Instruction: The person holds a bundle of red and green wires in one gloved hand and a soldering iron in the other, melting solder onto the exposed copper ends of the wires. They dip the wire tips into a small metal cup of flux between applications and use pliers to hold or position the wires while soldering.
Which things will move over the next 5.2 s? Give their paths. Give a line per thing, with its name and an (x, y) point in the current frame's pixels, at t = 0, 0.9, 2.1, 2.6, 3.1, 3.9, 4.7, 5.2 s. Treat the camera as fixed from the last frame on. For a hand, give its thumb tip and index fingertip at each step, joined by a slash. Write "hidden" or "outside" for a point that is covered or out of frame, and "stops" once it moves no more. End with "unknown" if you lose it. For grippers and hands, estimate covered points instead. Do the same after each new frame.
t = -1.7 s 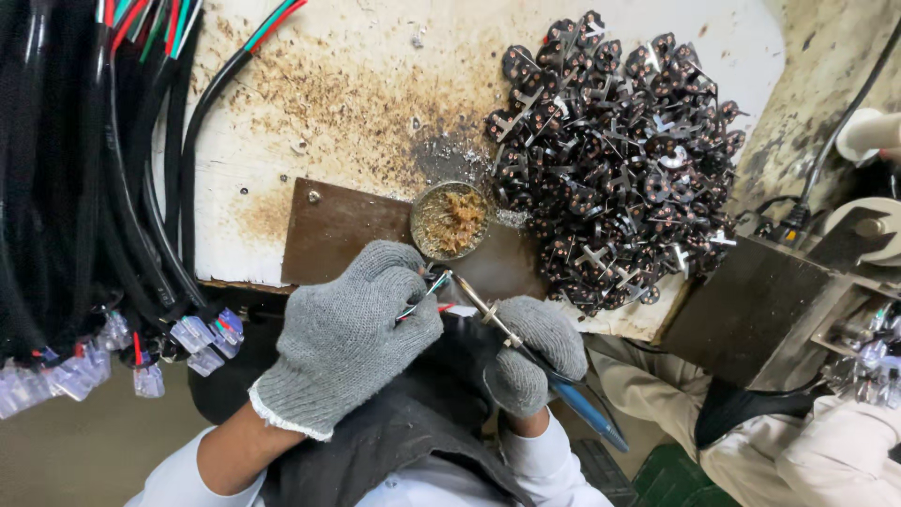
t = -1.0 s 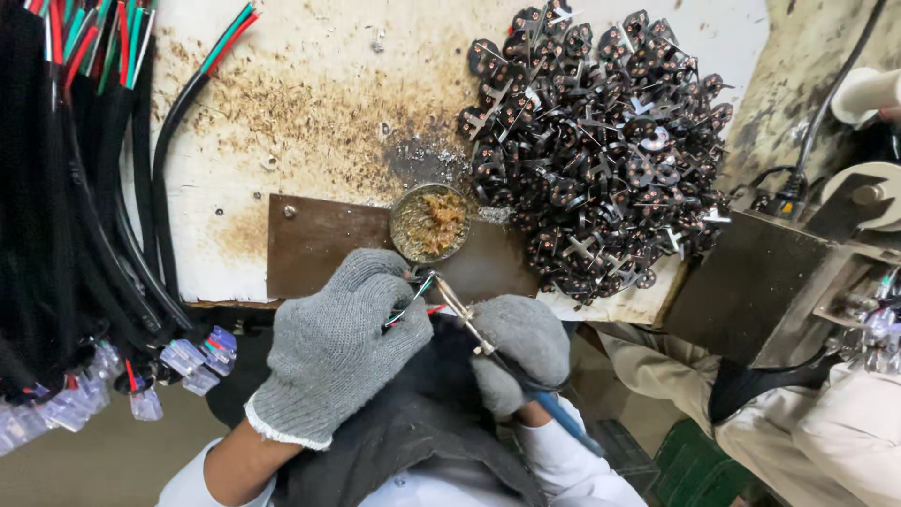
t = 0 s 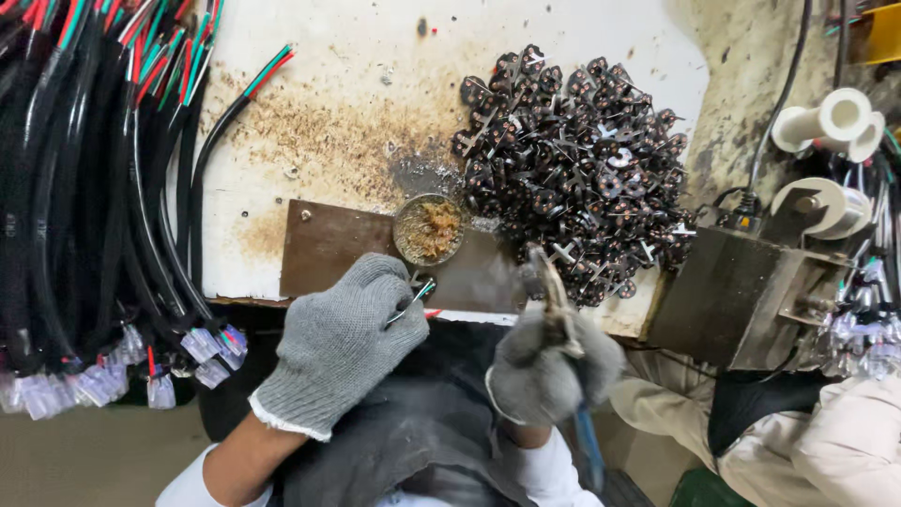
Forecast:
blue-handled soldering iron: (572, 359) (494, 344) (611, 411) (538, 332) (497, 353) (548, 365) (523, 345) (504, 323)
black cable with red and green wires: (412, 303) (407, 312) (410, 312) (411, 310) (407, 312) (444, 347) (450, 359) (444, 327)
round black switch contact plate: (424, 286) (424, 286) (424, 286) (424, 286) (424, 286) (453, 327) (450, 346) (440, 314)
left hand: (424, 317)/(403, 306) (418, 324)/(400, 311) (419, 324)/(400, 313) (420, 323)/(402, 311) (417, 314)/(404, 305) (445, 372)/(441, 348) (447, 382)/(441, 366) (443, 347)/(439, 326)
right hand: (520, 321)/(541, 321) (449, 333)/(476, 292) (538, 361)/(559, 333) (530, 326)/(547, 294) (462, 329)/(474, 323) (487, 343)/(530, 327) (470, 354)/(523, 316) (458, 325)/(505, 297)

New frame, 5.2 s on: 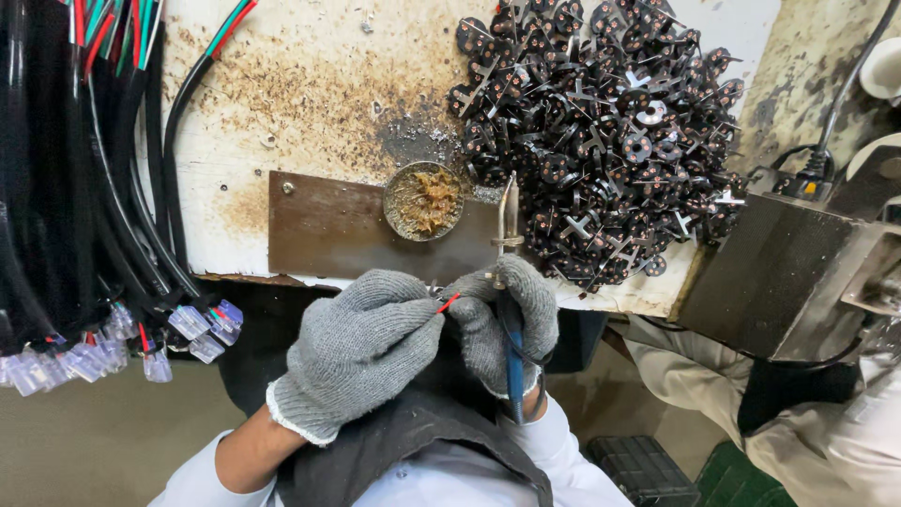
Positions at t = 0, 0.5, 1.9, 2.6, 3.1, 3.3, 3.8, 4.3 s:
blue-handled soldering iron: (508, 301) (517, 298) (459, 320) (526, 343) (531, 330) (536, 319) (539, 321) (535, 352)
black cable with red and green wires: (441, 306) (395, 254) (407, 273) stops
round black switch contact plate: (438, 292) (425, 255) (415, 261) stops
left hand: (437, 329)/(432, 306) (417, 259)/(406, 248) (408, 293)/(395, 275) (414, 290)/(396, 279) (411, 299)/(395, 292) (413, 301)/(398, 290) (412, 295)/(392, 288) (417, 293)/(394, 288)
right hand: (461, 302)/(508, 274) (472, 283)/(525, 273) (424, 287)/(440, 296) (483, 325)/(482, 301) (484, 325)/(482, 307) (507, 316)/(493, 300) (504, 318)/(496, 297) (492, 335)/(500, 323)

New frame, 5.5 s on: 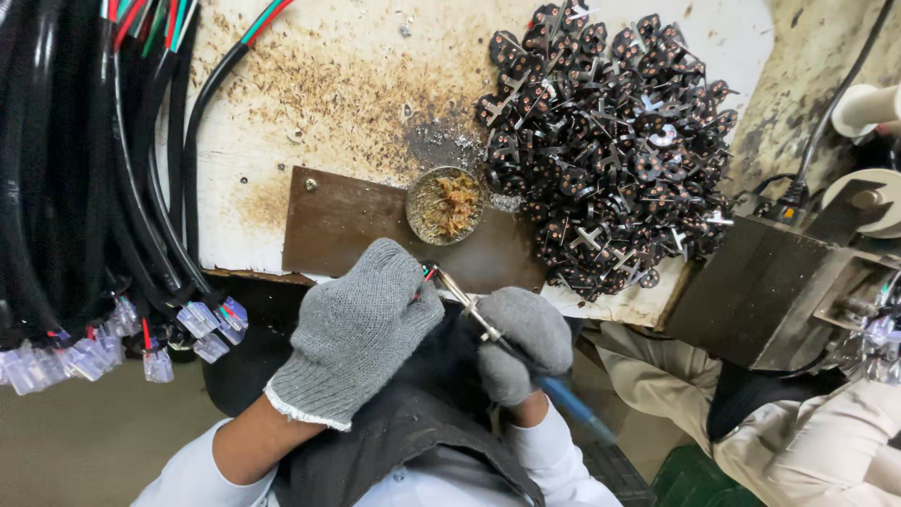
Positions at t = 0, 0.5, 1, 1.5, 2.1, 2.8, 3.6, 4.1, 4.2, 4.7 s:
blue-handled soldering iron: (514, 352) (558, 319) (522, 226) (521, 230) (524, 326) (505, 297) (497, 313) (432, 349) (449, 345) (500, 307)
black cable with red and green wires: (425, 277) (426, 277) (426, 276) (427, 275) (393, 275) (350, 274) (352, 277) (340, 269) stops
round black switch contact plate: (429, 269) (429, 269) (429, 269) (429, 269) (401, 262) (364, 253) (366, 255) (353, 247) (349, 244) (358, 245)
round black switch contact plate: hidden hidden hidden hidden (485, 242) (475, 245) (477, 256) (470, 256) (468, 256) (461, 256)
left hand: (437, 299)/(413, 289) (431, 286)/(414, 286) (430, 288)/(413, 284) (429, 290)/(415, 283) (409, 283)/(391, 283) (371, 270)/(343, 276) (370, 272)/(342, 277) (360, 268)/(336, 271) (355, 264)/(333, 268) (364, 267)/(339, 255)
right hand: (493, 327)/(496, 306) (542, 284)/(574, 273) (497, 202)/(524, 177) (492, 200)/(515, 173) (488, 275)/(507, 259) (480, 252)/(488, 238) (479, 274)/(494, 256) (419, 306)/(416, 285) (415, 301)/(411, 277) (469, 269)/(497, 260)

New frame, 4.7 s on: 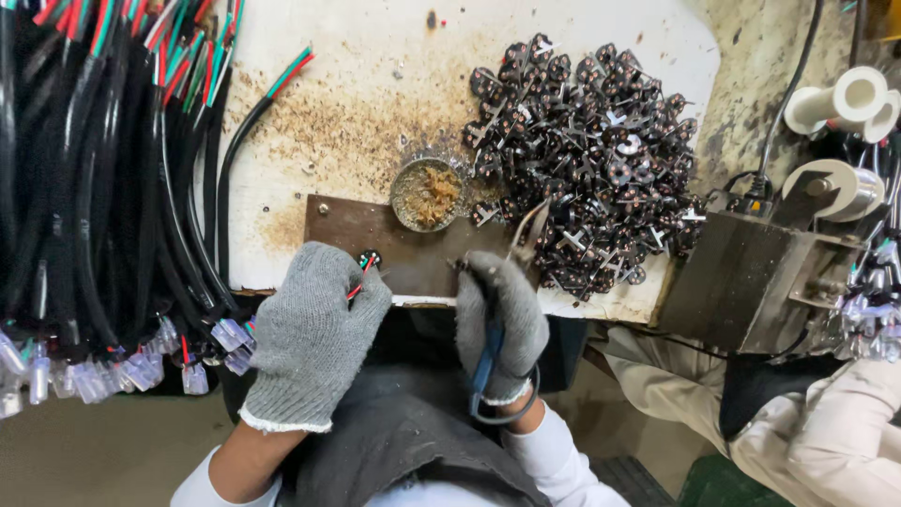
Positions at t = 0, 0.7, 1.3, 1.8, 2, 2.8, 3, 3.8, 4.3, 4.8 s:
blue-handled soldering iron: (500, 307) (496, 299) (491, 305) (502, 298) (628, 377) (629, 327) (517, 325) (527, 319) (518, 319) (504, 362)
black cable with red and green wires: (359, 284) (372, 357) hidden hidden hidden hidden hidden hidden hidden hidden
round black switch contact plate: (369, 261) (397, 342) hidden hidden hidden hidden hidden hidden hidden hidden
round black switch contact plate: (462, 265) (469, 264) (489, 259) (507, 255) (449, 256) stops
black cable with red and green wires: hidden hidden hidden hidden hidden (430, 340) (426, 328) (433, 330) (437, 328) (415, 310)
left hand: (375, 280)/(353, 271) (390, 348)/(357, 283) outside (229, 180)/(174, 169) (169, 183)/(153, 188) (431, 355)/(428, 340) (427, 343)/(422, 327) (447, 336)/(438, 323) (437, 334)/(433, 319) (418, 308)/(415, 305)
right hand: (469, 276)/(494, 264) (466, 278)/(487, 256) (464, 270)/(477, 254) (482, 283)/(498, 248) (585, 333)/(595, 308) (556, 327)/(571, 299) (474, 325)/(520, 279) (469, 324)/(513, 271) (463, 323)/(505, 272) (451, 363)/(494, 315)

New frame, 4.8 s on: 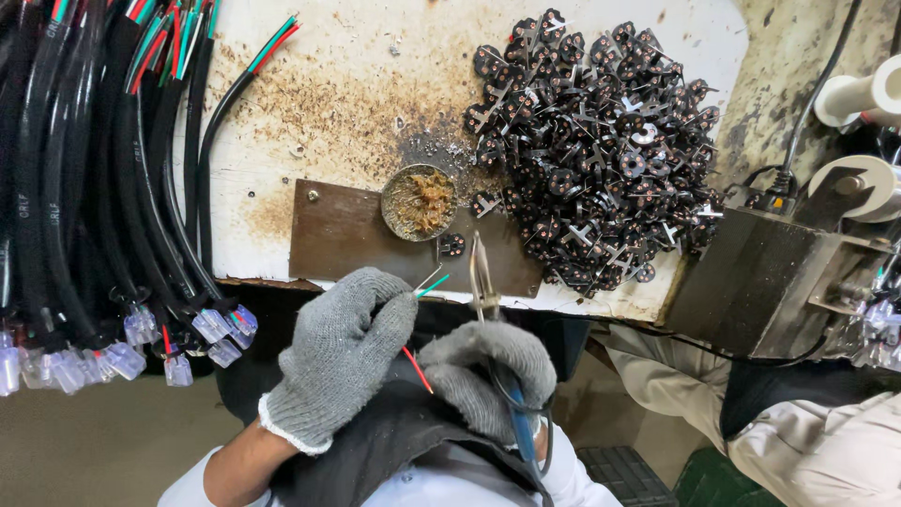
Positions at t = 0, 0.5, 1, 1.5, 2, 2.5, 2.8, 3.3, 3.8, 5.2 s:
blue-handled soldering iron: (501, 363) (527, 300) (517, 300) (515, 300) (483, 308) (524, 339) (507, 355) (517, 349) (526, 341) (519, 341)
black cable with red and green wires: (408, 306) (420, 333) (389, 265) (387, 265) (391, 290) (403, 287) stops
left hand: (412, 304)/(409, 300) (423, 332)/(420, 321) (406, 253)/(393, 252) (399, 262)/(387, 261) (398, 289)/(392, 273) (412, 289)/(402, 274) (413, 298)/(401, 282) stops
right hand: (446, 362)/(491, 314) (470, 302)/(523, 249) (469, 280)/(509, 263) (469, 271)/(476, 262) (457, 284)/(476, 255) (482, 326)/(479, 310) (474, 341)/(477, 314) (479, 343)/(481, 313) (490, 336)/(490, 308) (483, 339)/(482, 312)

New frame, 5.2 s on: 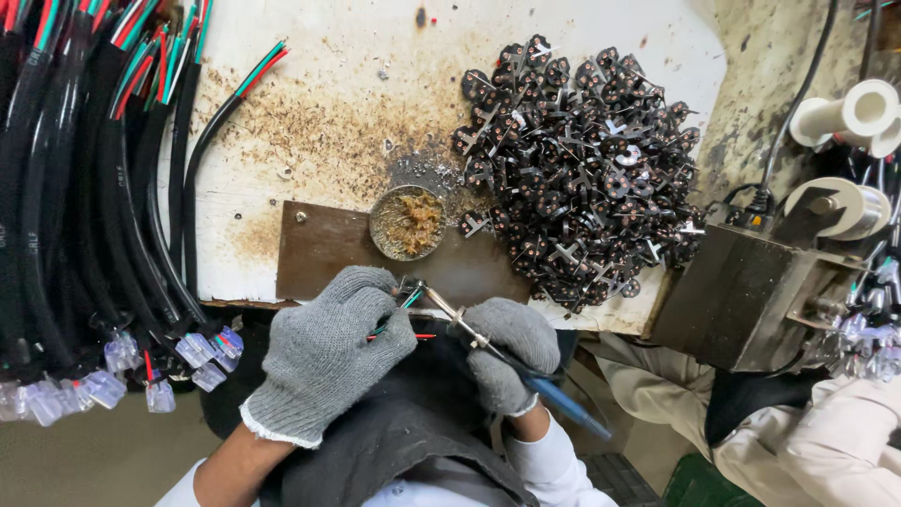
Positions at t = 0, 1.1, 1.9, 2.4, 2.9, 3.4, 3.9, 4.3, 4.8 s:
blue-handled soldering iron: (507, 359) (516, 344) (485, 363) (506, 355) (503, 329) (495, 336) (446, 339) (460, 336) (454, 340)
round black switch contact plate: (412, 286) (412, 286) (420, 330) (444, 327) (417, 286) (421, 295) (415, 304) (407, 291) (409, 290)
black cable with red and green wires: (394, 313) (397, 308) (406, 345) (434, 353) (385, 300) (393, 315) (396, 291) (390, 305) (400, 302)
left hand: (403, 320)/(390, 298) (402, 313)/(388, 302) (414, 371)/(406, 342) (434, 381)/(430, 360) (401, 295)/(390, 291) (411, 311)/(397, 310) (396, 306)/(396, 305) (403, 318)/(384, 305) (406, 320)/(389, 310)
right hand: (471, 358)/(470, 330) (502, 322)/(532, 288) (472, 330)/(455, 326) (450, 363)/(501, 318) (459, 312)/(510, 296) (441, 314)/(466, 294) (406, 313)/(425, 299) (420, 309)/(434, 299) (424, 313)/(431, 297)

